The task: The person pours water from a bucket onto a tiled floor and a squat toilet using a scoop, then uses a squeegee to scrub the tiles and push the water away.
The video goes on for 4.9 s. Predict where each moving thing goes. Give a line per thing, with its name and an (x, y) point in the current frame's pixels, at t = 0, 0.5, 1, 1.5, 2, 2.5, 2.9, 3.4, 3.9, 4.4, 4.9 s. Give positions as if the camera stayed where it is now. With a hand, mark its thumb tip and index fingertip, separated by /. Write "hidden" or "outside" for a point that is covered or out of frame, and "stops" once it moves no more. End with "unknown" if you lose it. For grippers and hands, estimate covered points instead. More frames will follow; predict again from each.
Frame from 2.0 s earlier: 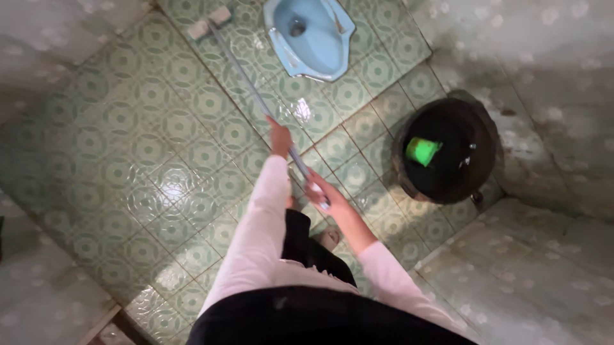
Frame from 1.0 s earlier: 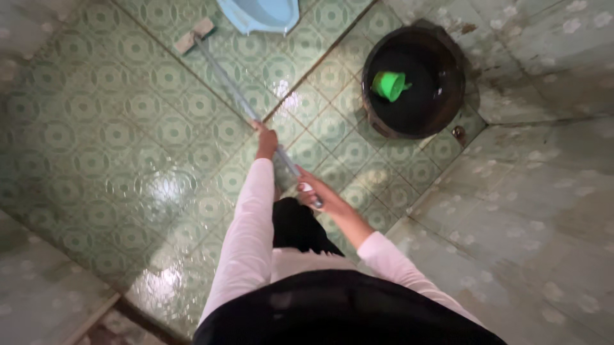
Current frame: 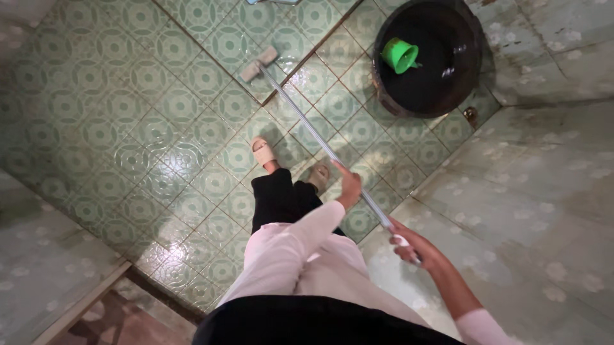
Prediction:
long-handled floor squeegee brush: (319, 139) (293, 114) (319, 141) (317, 142) (328, 142) (319, 137) (293, 99) (319, 106) (359, 127) (360, 123) (351, 108)
left hand: (356, 172)/(329, 157) (326, 147)/(300, 134) (355, 168)/(328, 155) (352, 172)/(327, 157) (359, 171)/(334, 156) (352, 163)/(325, 149) (320, 129)/(295, 115) (350, 134)/(322, 116) (384, 157)/(359, 138) (378, 155)/(359, 130) (360, 149)/(345, 122)
right hand: (393, 230)/(385, 216) (357, 199)/(353, 186) (394, 225)/(388, 209) (388, 233)/(383, 220) (396, 225)/(389, 214) (388, 219)/(381, 207) (349, 182)/(344, 170) (381, 185)/(373, 175) (417, 216)/(411, 207) (393, 217)/(389, 210) (362, 207)/(359, 202)

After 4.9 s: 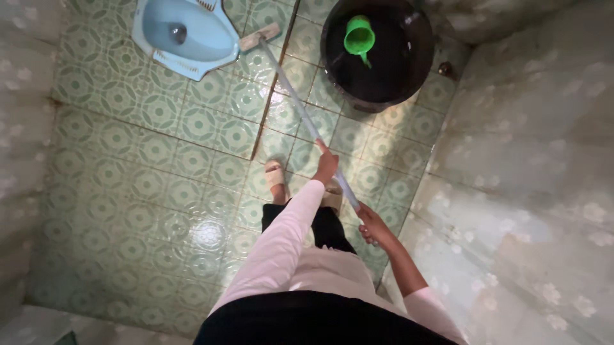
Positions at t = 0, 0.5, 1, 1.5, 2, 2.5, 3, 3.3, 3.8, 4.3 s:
long-handled floor squeegee brush: (309, 123) (255, 84) (259, 126) (253, 68) (263, 78) (267, 113) (242, 62) (266, 117) (269, 101) (254, 70)
left hand: (338, 153)/(313, 135) (272, 118)/(253, 98) (277, 155)/(258, 135) (267, 108)/(252, 87) (279, 107)/(261, 86) (283, 148)/(267, 128) (259, 92)/(241, 70) (284, 154)/(267, 134) (286, 133)/(268, 114) (275, 96)/(254, 78)
right hand: (359, 210)/(357, 203) (275, 167)/(267, 180) (284, 202)/(276, 210) (272, 145)/(264, 151) (279, 154)/(271, 161) (288, 192)/(283, 198) (265, 134)/(263, 142) (294, 198)/(291, 210) (295, 179)/(288, 179) (285, 138)/(281, 137)

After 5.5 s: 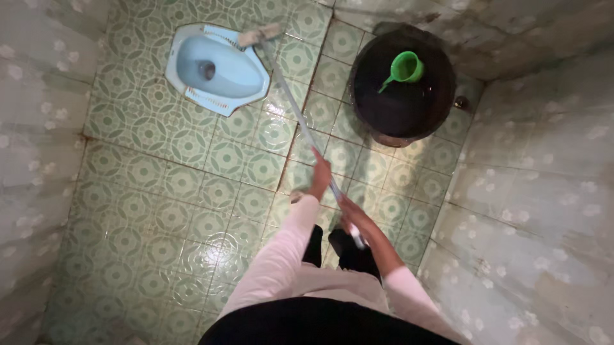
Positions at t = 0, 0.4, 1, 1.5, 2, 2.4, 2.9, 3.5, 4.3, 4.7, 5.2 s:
long-handled floor squeegee brush: (302, 123) (307, 108) (307, 130) (327, 108) (311, 16) (312, 14) (306, 2) (312, 5) (306, 7) (342, 5) (302, 8)
left hand: (328, 159)/(309, 143) (332, 137)/(310, 119) (330, 164)/(312, 145) (353, 127)/(332, 119) (342, 36)/(315, 31) (347, 25)/(323, 29) (344, 18)/(312, 23) (356, 20)/(326, 23) (340, 25)/(311, 26) (389, 25)/(360, 30) (330, 30)/(305, 29)
right hand: (340, 200)/(337, 195) (340, 180)/(337, 174) (341, 214)/(343, 205) (373, 178)/(371, 165) (376, 72)/(371, 61) (388, 55)/(377, 47) (389, 46)/(382, 36) (399, 44)/(391, 36) (383, 46)/(376, 39) (439, 45)/(429, 37) (374, 47)/(367, 40)

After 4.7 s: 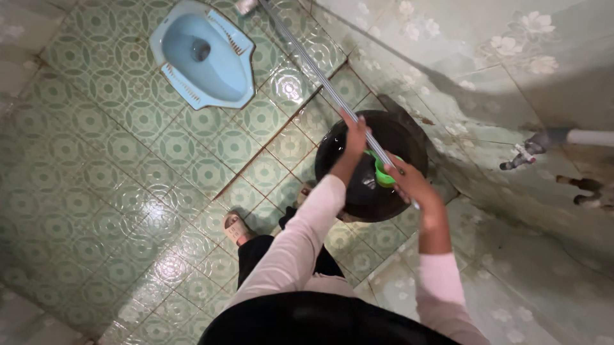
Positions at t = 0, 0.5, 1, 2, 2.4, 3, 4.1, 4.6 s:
long-handled floor squeegee brush: (326, 84) (290, 67) (322, 110) (309, 180) (267, 208) (297, 233) (380, 299) (384, 301)
left hand: (365, 117)/(340, 106) (314, 92)/(292, 81) (352, 156)/(351, 132) (322, 207)/(312, 188) (294, 211)/(297, 202) (322, 222)/(322, 224) (383, 281)/(375, 273) (384, 283)/(380, 268)
right hand: (387, 169)/(385, 154) (335, 139)/(334, 127) (373, 200)/(373, 185) (311, 263)/(315, 250) (312, 287)/(304, 268) (355, 285)/(356, 273) (432, 326)/(425, 318) (440, 328)/(431, 318)

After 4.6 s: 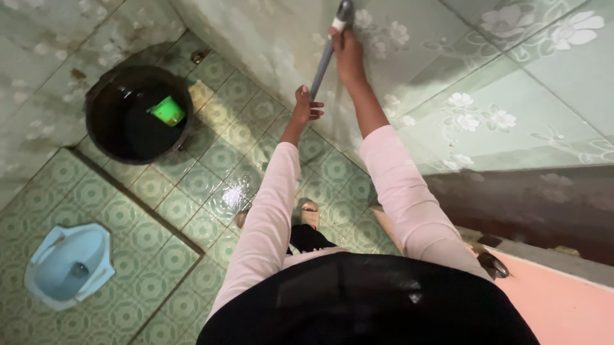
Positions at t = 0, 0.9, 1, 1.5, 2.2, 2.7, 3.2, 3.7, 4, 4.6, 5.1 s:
long-handled floor squeegee brush: (315, 88) (327, 123) (327, 123) (327, 123) (327, 123) (327, 123) (327, 136) (330, 121) (310, 139) (269, 178) (217, 191)
left hand: (304, 85)/(304, 85) (202, 186)/(205, 179) (203, 198)/(204, 189) (225, 193)/(229, 192) (255, 262)/(250, 259) (232, 200)/(239, 206) (292, 167)/(303, 172) (304, 153)/(317, 156) (307, 144)/(320, 145) (292, 173)/(287, 176) (246, 185)/(241, 187)
right hand: (334, 32)/(334, 40) (252, 156)/(254, 155) (253, 173)/(255, 171) (247, 190)/(248, 185) (283, 230)/(283, 226) (291, 168)/(292, 166) (332, 123)/(332, 119) (333, 117)/(336, 114) (327, 133)/(334, 130) (328, 209)/(324, 203) (295, 227)/(299, 231)

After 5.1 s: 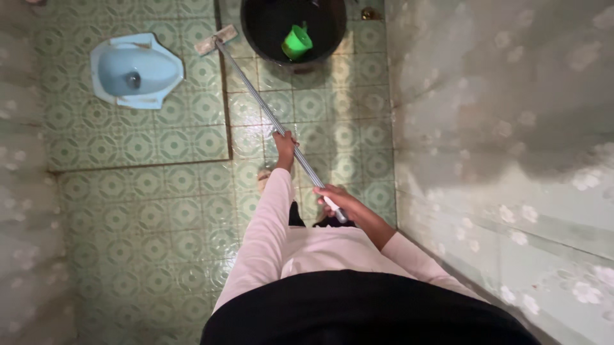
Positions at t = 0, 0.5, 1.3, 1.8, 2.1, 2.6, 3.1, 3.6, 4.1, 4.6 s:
long-handled floor squeegee brush: (270, 115) (220, 72) (216, 61) (230, 102) (232, 88) (245, 85) (261, 57) (299, 79) (301, 130) (267, 120)
left hand: (290, 127)/(283, 126) (247, 95)/(238, 86) (235, 86)/(225, 79) (250, 135)/(238, 124) (249, 110)/(238, 99) (264, 108)/(251, 97) (281, 83)/(275, 78) (321, 87)/(308, 87) (332, 159)/(313, 144) (284, 153)/(271, 141)
right hand: (317, 186)/(316, 192) (250, 133)/(249, 142) (232, 118)/(227, 123) (253, 170)/(251, 177) (254, 145)/(253, 155) (267, 143)/(268, 145) (287, 110)/(288, 96) (341, 116)/(333, 105) (342, 194)/(341, 181) (288, 187)/(289, 198)

